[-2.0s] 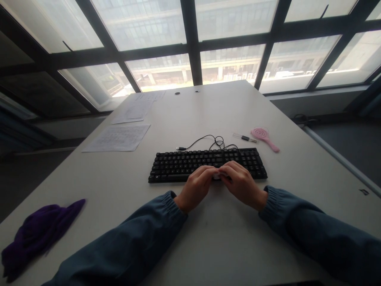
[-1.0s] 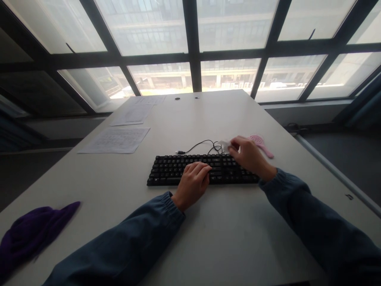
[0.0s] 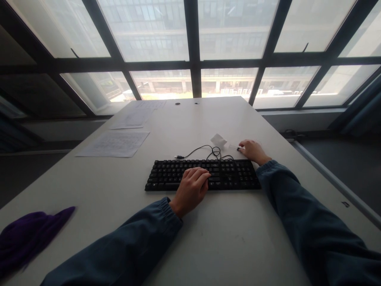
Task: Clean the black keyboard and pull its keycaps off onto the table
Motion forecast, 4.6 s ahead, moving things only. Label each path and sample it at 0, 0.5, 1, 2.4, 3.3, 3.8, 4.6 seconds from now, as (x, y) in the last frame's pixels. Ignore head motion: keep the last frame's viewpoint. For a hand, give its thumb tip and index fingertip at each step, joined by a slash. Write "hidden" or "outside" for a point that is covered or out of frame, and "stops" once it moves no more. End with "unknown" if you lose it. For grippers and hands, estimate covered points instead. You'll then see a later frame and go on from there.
wire keycap puller: (240, 149) (240, 145) (229, 141) (150, 188) (151, 171) (154, 173) (149, 184)
left hand: (207, 180)/(212, 177) (208, 182)/(213, 179) (155, 156)/(161, 154) (149, 173)/(154, 167) (143, 175)/(144, 172) (153, 181)/(154, 180) (150, 190)/(151, 191)
right hand: (240, 149)/(239, 147) (240, 146)/(239, 146) (229, 140)/(228, 139) (157, 190)/(167, 192) (166, 167)/(165, 166) (157, 171)/(159, 175) (154, 183)/(155, 189)

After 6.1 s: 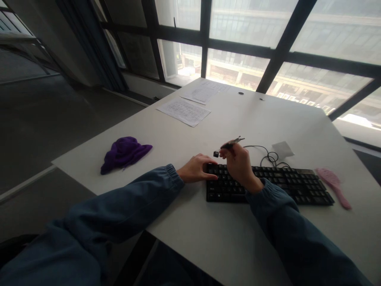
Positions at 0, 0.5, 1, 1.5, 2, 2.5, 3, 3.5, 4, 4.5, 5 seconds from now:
wire keycap puller: (227, 145) (229, 151) (234, 150) (234, 153) (236, 152) (232, 157) (227, 155) stops
black keycap: (216, 154) (217, 156) (220, 157) (223, 156) (212, 154) (207, 156) (207, 150) (207, 145) (211, 141) stops
left hand: (217, 178)/(219, 165) (217, 157)/(220, 154) (219, 156)/(222, 154) (225, 160)/(226, 154) (213, 151)/(216, 153) (214, 158)/(216, 159) (219, 163)/(220, 164) (210, 148)/(213, 147) (214, 146)/(219, 139) (214, 145)/(214, 142) (214, 145)/(213, 139)
right hand: (224, 148)/(222, 150) (224, 154)/(221, 155) (227, 153)/(225, 153) (228, 155)/(226, 153) (230, 155)/(228, 154) (227, 159)/(223, 161) stops

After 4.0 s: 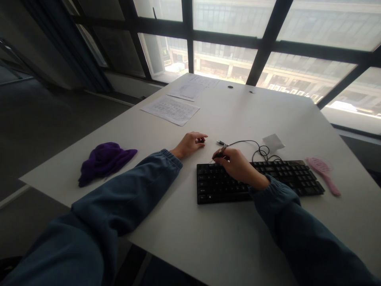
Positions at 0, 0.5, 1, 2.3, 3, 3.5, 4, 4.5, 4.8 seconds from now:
black keyboard: (260, 181) (260, 181) (260, 181) (260, 184) (264, 192) stops
wire keycap puller: (220, 154) (220, 154) (219, 154) (300, 140) (292, 137) (281, 139) (250, 154) (226, 156) (226, 155)
black keycap: (201, 141) (201, 142) (201, 141) (201, 141) (201, 141) (220, 128) stops
left hand: (204, 145)/(209, 138) (204, 144)/(205, 142) (204, 144)/(202, 138) (280, 166)/(277, 154) (214, 139)/(215, 129) (221, 131)/(221, 129) (221, 129)/(221, 126) (217, 148)/(217, 149) (216, 160)/(217, 162)
right hand: (215, 159)/(212, 160) (215, 159)/(212, 160) (215, 159)/(213, 161) (289, 139)/(294, 141) (282, 136)/(279, 139) (271, 139)/(269, 142) (244, 157)/(241, 157) (221, 158)/(216, 158) (221, 157)/(215, 158)

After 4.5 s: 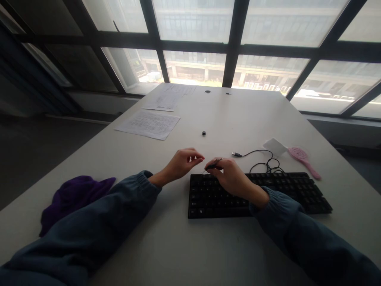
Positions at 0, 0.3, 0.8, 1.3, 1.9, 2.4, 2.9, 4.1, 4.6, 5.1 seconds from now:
wire keycap puller: (214, 166) (213, 165) (210, 165) (207, 169) (209, 169) (208, 173) (209, 175) (217, 168) (223, 161) (223, 160)
black keycap: hidden hidden hidden hidden hidden hidden hidden (203, 169) (196, 162) (207, 135)
left hand: (203, 158)/(204, 159) (204, 173)/(206, 173) (203, 174)/(205, 175) (201, 173)/(204, 174) (210, 195)/(208, 179) (209, 196)/(209, 179) (210, 197)/(209, 180) (207, 174)/(207, 169) (204, 166)/(203, 158) (210, 137)/(210, 135)
right hand: (208, 169)/(203, 171) (208, 168)/(203, 170) (208, 170)/(206, 173) (207, 172)/(204, 178) (207, 172)/(205, 177) (208, 174)/(205, 180) (209, 174)/(206, 179) (210, 168)/(206, 169) (217, 162)/(213, 161) (218, 161)/(215, 160)

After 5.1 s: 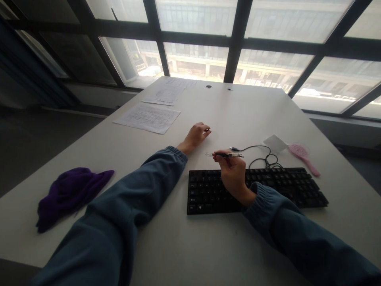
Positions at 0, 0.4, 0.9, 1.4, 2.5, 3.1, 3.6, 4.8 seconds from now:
wire keycap puller: (223, 155) (222, 154) (223, 153) (226, 157) (217, 165) (218, 163) (214, 166) (222, 162)
left hand: (211, 132)/(210, 130) (214, 128)/(211, 128) (207, 124)/(206, 122) (204, 130)/(204, 127) (206, 169)/(209, 169) (208, 170)/(208, 171) (208, 169)/(209, 172) (213, 169)/(213, 163)
right hand: (217, 156)/(214, 155) (216, 156)/(214, 154) (217, 155)/(215, 153) (220, 160)/(217, 160) (215, 167)/(208, 169) (217, 166)/(210, 169) (213, 169)/(211, 174) (216, 164)/(212, 164)

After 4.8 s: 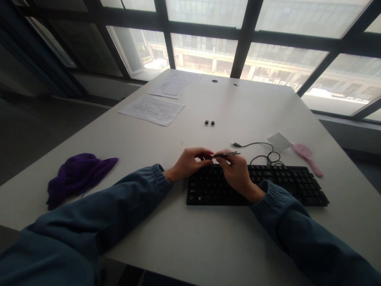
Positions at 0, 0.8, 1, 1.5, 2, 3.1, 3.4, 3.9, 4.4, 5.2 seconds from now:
wire keycap puller: (223, 156) (224, 158) (224, 155) (227, 150) (226, 151) (224, 152) (224, 151) (231, 147) (229, 152) (224, 157)
black keycap: (208, 157) (210, 155) (209, 154) (204, 148) (201, 147) (206, 121) (207, 121) stops
left hand: (214, 162)/(214, 156) (213, 159)/(213, 154) (212, 158)/(214, 153) (206, 151)/(206, 148) (202, 150)/(203, 147) (211, 125)/(212, 117) (207, 124)/(207, 121) (210, 116)/(210, 112) (218, 157)/(219, 159) (218, 163)/(217, 166)
right hand: (218, 157)/(213, 157) (218, 156)/(212, 155) (219, 155)/(215, 153) (222, 152)/(220, 151) (221, 153)/(219, 152) (220, 153)/(217, 153) (220, 153)/(217, 153) (225, 150)/(223, 149) (224, 154)/(220, 154) (223, 159)/(220, 164)

